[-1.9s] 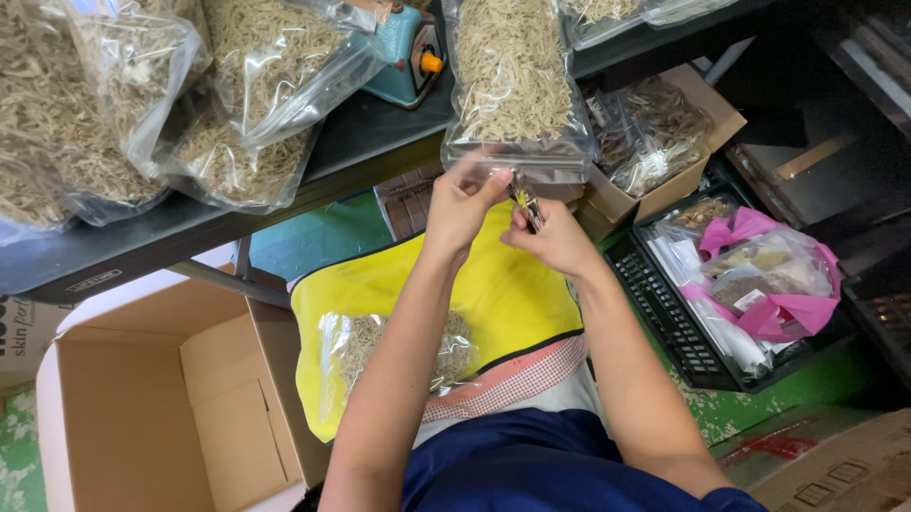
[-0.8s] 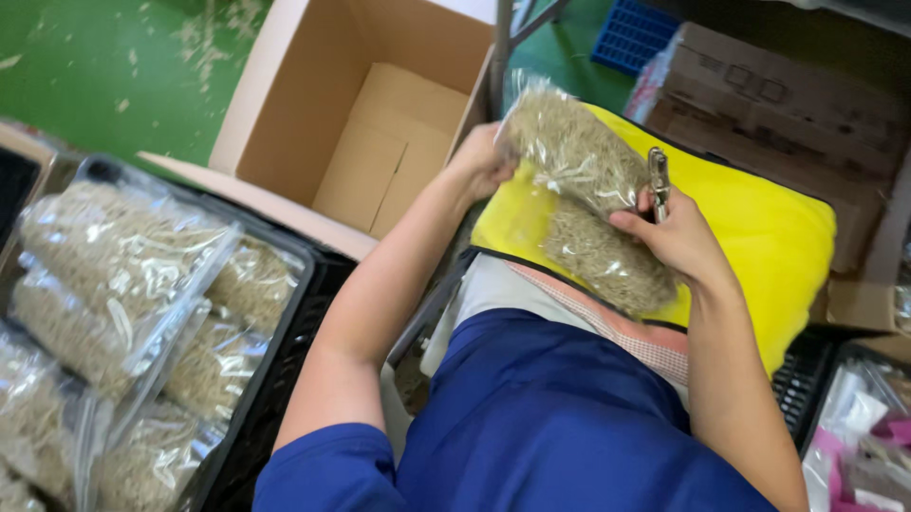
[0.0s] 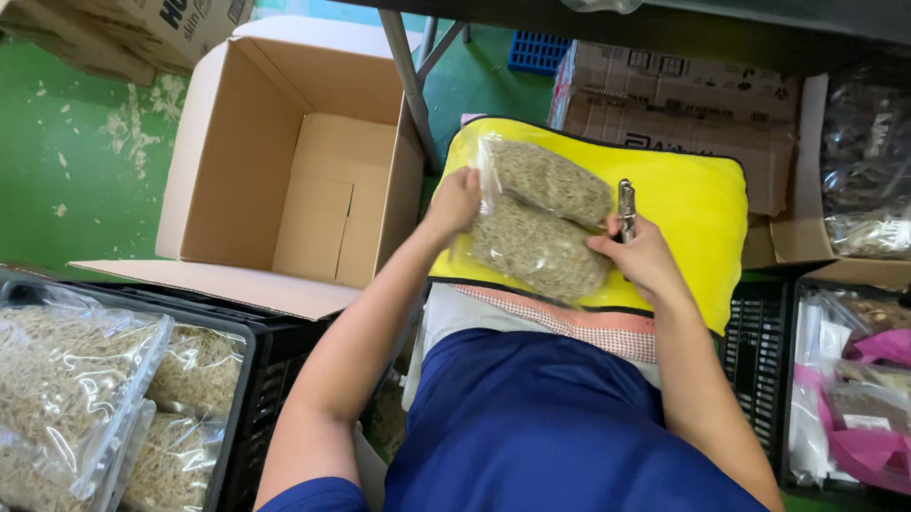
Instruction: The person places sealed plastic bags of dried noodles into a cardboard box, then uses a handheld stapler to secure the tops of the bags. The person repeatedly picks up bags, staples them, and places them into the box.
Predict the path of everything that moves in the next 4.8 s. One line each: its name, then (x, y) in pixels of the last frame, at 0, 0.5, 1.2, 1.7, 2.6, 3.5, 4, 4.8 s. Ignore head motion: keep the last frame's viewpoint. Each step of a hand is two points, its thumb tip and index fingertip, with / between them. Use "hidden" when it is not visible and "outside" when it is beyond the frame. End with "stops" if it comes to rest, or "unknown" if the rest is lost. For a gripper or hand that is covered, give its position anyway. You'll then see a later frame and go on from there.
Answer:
metal handheld stapler: (626, 210) (424, 201) (570, 142) outside outside (819, 161) (839, 149) outside
clear bag of dried noodles: (535, 249) (315, 248) (371, 212) (371, 212) (371, 212) (371, 212) (371, 212) hidden
clear bag of dried noodles: (544, 179) (333, 157) (377, 152) stops
left hand: (474, 171)/(477, 186) (278, 157)/(282, 166) (537, 144)/(531, 150) outside outside (871, 92)/(858, 102) (877, 96)/(858, 105) outside
right hand: (589, 245)/(610, 238) (418, 238)/(432, 229) (532, 168)/(543, 169) outside outside (783, 171)/(782, 180) (787, 156)/(801, 181) outside

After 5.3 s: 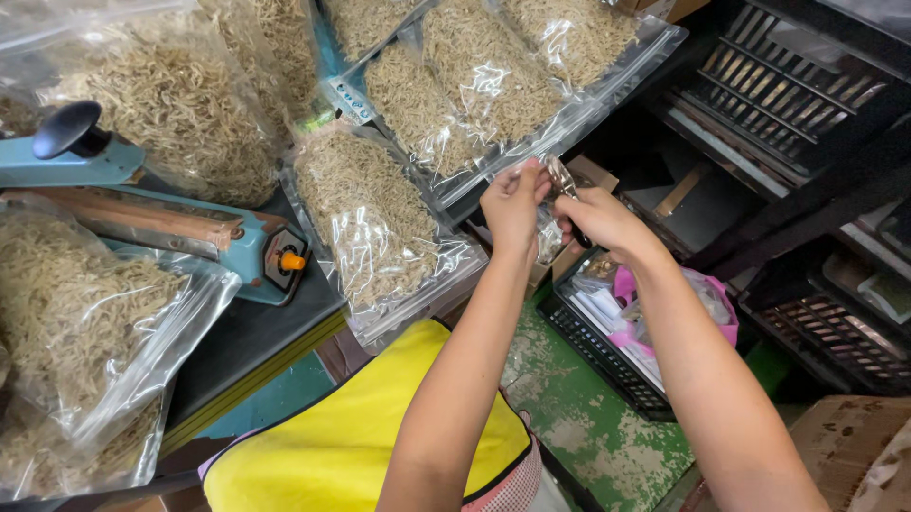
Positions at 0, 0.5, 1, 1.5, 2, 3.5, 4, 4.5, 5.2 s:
metal handheld stapler: (565, 192) (560, 179) (516, 205) (527, 210) (495, 220) (503, 308) outside outside (415, 286)
clear bag of dried noodles: (366, 220) (366, 220) (366, 220) (366, 220) (366, 220) (311, 268) outside outside outside
clear bag of dried noodles: (419, 111) (419, 111) (419, 111) (412, 118) (412, 131) (413, 193) outside outside hidden
clear bag of dried noodles: (492, 71) (488, 82) (484, 90) (484, 90) (484, 90) (509, 183) outside outside outside
left hand: (531, 165)/(534, 165) (529, 167)/(533, 164) (467, 210)/(440, 199) (471, 189)/(475, 189) (456, 212)/(457, 212) (403, 304)/(409, 287) outside outside (415, 340)/(398, 293)
right hand: (556, 207)/(559, 223) (547, 212)/(559, 217) (513, 232)/(518, 242) (519, 235)/(520, 241) (488, 254)/(496, 251) (506, 259)/(496, 233) outside outside (403, 317)/(398, 314)

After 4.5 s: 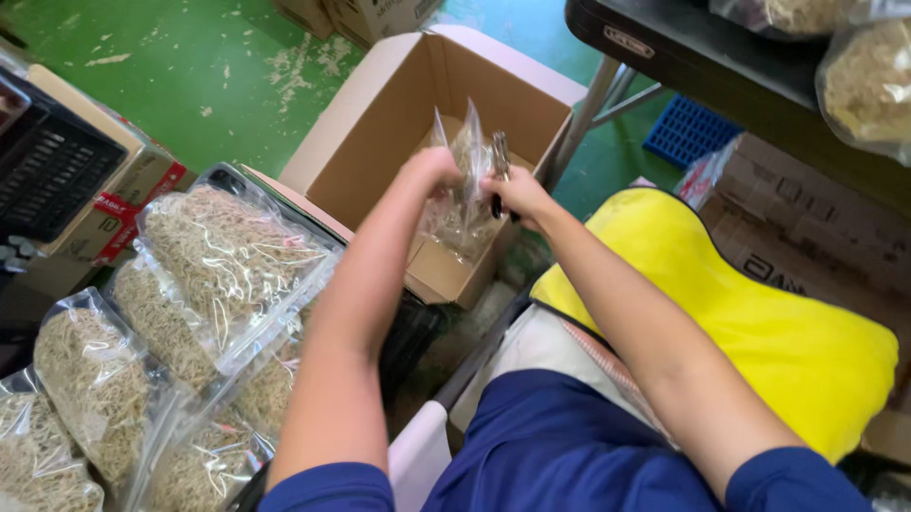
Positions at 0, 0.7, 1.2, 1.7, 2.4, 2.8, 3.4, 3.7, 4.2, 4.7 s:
metal handheld stapler: (500, 168) outside outside outside outside outside outside outside outside outside
clear bag of dried noodles: (443, 178) (566, 196) hidden hidden hidden hidden hidden hidden hidden hidden
clear bag of dried noodles: (477, 178) (602, 197) hidden hidden hidden hidden hidden hidden hidden hidden
left hand: (470, 182)/(453, 181) outside outside outside outside outside outside outside outside outside
right hand: (483, 178)/(483, 177) outside outside outside outside outside outside outside outside outside

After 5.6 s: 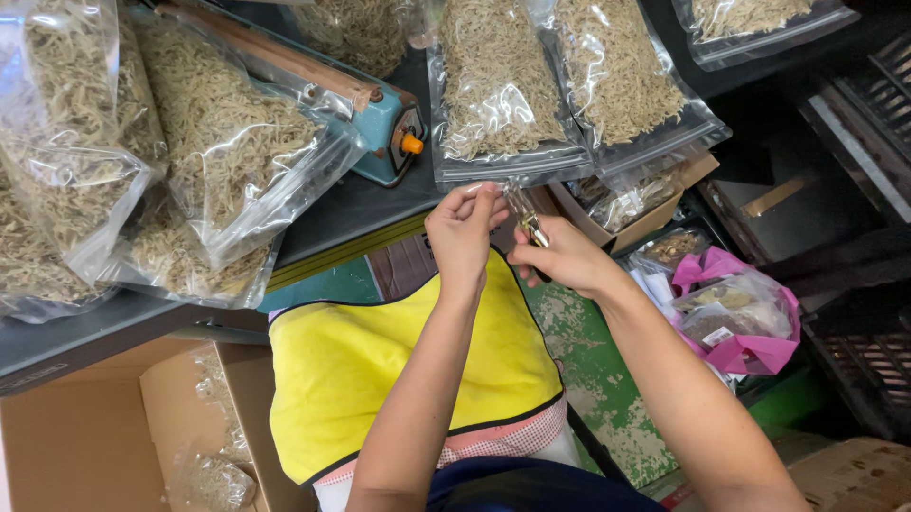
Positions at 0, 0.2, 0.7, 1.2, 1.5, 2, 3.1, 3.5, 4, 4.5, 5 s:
metal handheld stapler: (528, 222) (528, 217) (526, 213) (625, 237) (647, 206) (403, 291) (599, 195) (811, 79) (794, 96) (695, 170) (618, 251)
clear bag of dried noodles: (497, 82) (500, 79) (499, 79) (505, 83) (504, 84) (249, 429) hidden hidden hidden hidden hidden
clear bag of dried noodles: (619, 71) (619, 71) (619, 71) (619, 71) (635, 79) (342, 349) hidden hidden hidden hidden hidden
clear bag of dried noodles: (754, 17) (754, 17) (754, 17) (754, 17) (754, 17) (754, 17) (754, 17) (754, 17) (804, 13) (752, 45) (730, 45)
clear bag of dried noodles: hidden hidden hidden hidden hidden hidden hidden outside outside (535, 80) (518, 73)
clear bag of dried noodles: hidden hidden hidden hidden hidden hidden hidden outside outside (646, 61) (627, 64)
left hand: (488, 188)/(493, 186) (487, 188)/(494, 185) (488, 188)/(494, 186) (491, 179)/(504, 181) (501, 179)/(514, 191) (198, 423)/(219, 430) (552, 244)/(547, 217) outside/(708, 8) outside (534, 155)/(538, 151) (519, 175)/(526, 174)
right hand: (513, 257)/(527, 252) (513, 248)/(524, 246) (512, 242)/(527, 244) (605, 212)/(607, 219) (678, 150)/(672, 153) (378, 340)/(366, 316) (562, 214)/(562, 213) (824, 42)/(813, 28) (806, 68)/(778, 54) (709, 137)/(685, 110) (604, 261)/(598, 260)

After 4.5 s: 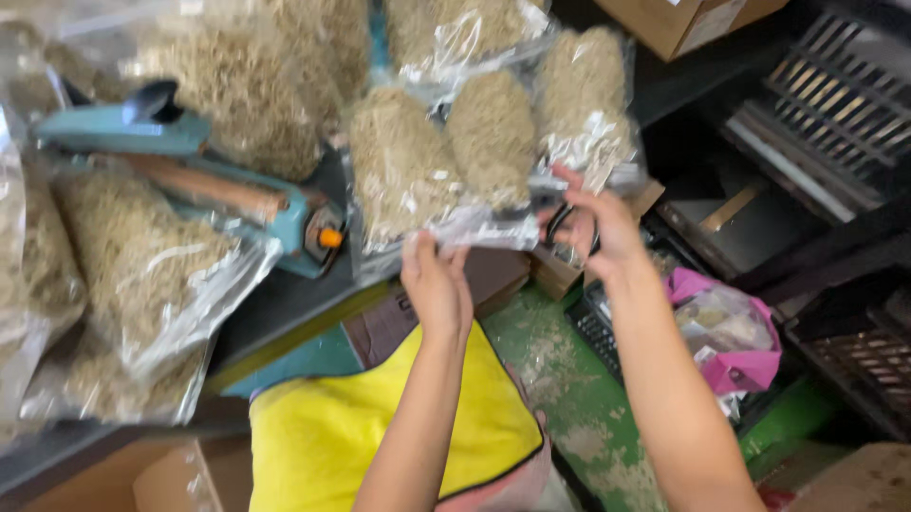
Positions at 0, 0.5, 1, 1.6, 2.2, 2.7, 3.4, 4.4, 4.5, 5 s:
metal handheld stapler: (572, 216) (522, 300) (453, 279) (453, 268) (505, 271) (507, 257) (588, 217) (583, 202) (580, 198) (585, 193)
clear bag of dried noodles: (403, 168) (384, 166) (390, 161) (399, 166) stops
left hand: (426, 227)/(430, 221) (410, 250)/(421, 245) (414, 261)/(418, 255) (414, 259)/(422, 253) (470, 241)/(476, 238) (478, 244)/(482, 238) (533, 246)/(534, 234) (499, 226)/(514, 224) (498, 226)/(515, 225) (494, 227)/(503, 218)
right hand: (573, 188)/(554, 163) (511, 311)/(508, 310) (450, 292)/(453, 297) (443, 288)/(452, 291) (498, 295)/(501, 295) (490, 277)/(504, 283) (578, 240)/(578, 253) (576, 214)/(576, 235) stops

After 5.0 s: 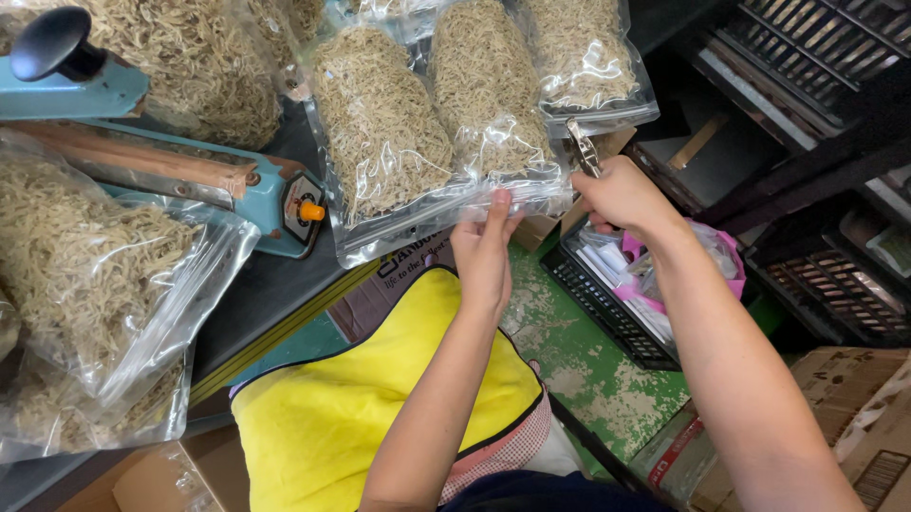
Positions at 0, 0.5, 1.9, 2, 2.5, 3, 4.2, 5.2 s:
metal handheld stapler: (585, 156) (585, 183) outside outside (226, 436) (552, 18) (504, 224) (469, 199)
clear bag of dried noodles: (584, 54) (587, 59) outside outside outside hidden hidden hidden
clear bag of dried noodles: (380, 125) (379, 135) outside outside outside hidden hidden hidden
clear bag of dried noodles: (488, 94) (490, 98) outside outside outside hidden hidden hidden
clear bag of dried noodles: hidden outside outside outside outside outside (422, 50) (421, 65)
left hand: (493, 196)/(501, 187) (445, 194)/(475, 188) outside outside (218, 458)/(211, 435) (486, 60)/(473, 36) (445, 179)/(454, 176) (447, 186)/(450, 180)
right hand: (570, 178)/(581, 197) (572, 205)/(570, 203) outside outside (235, 464)/(239, 460) (523, 31)/(514, 8) (502, 239)/(499, 244) (458, 224)/(468, 234)

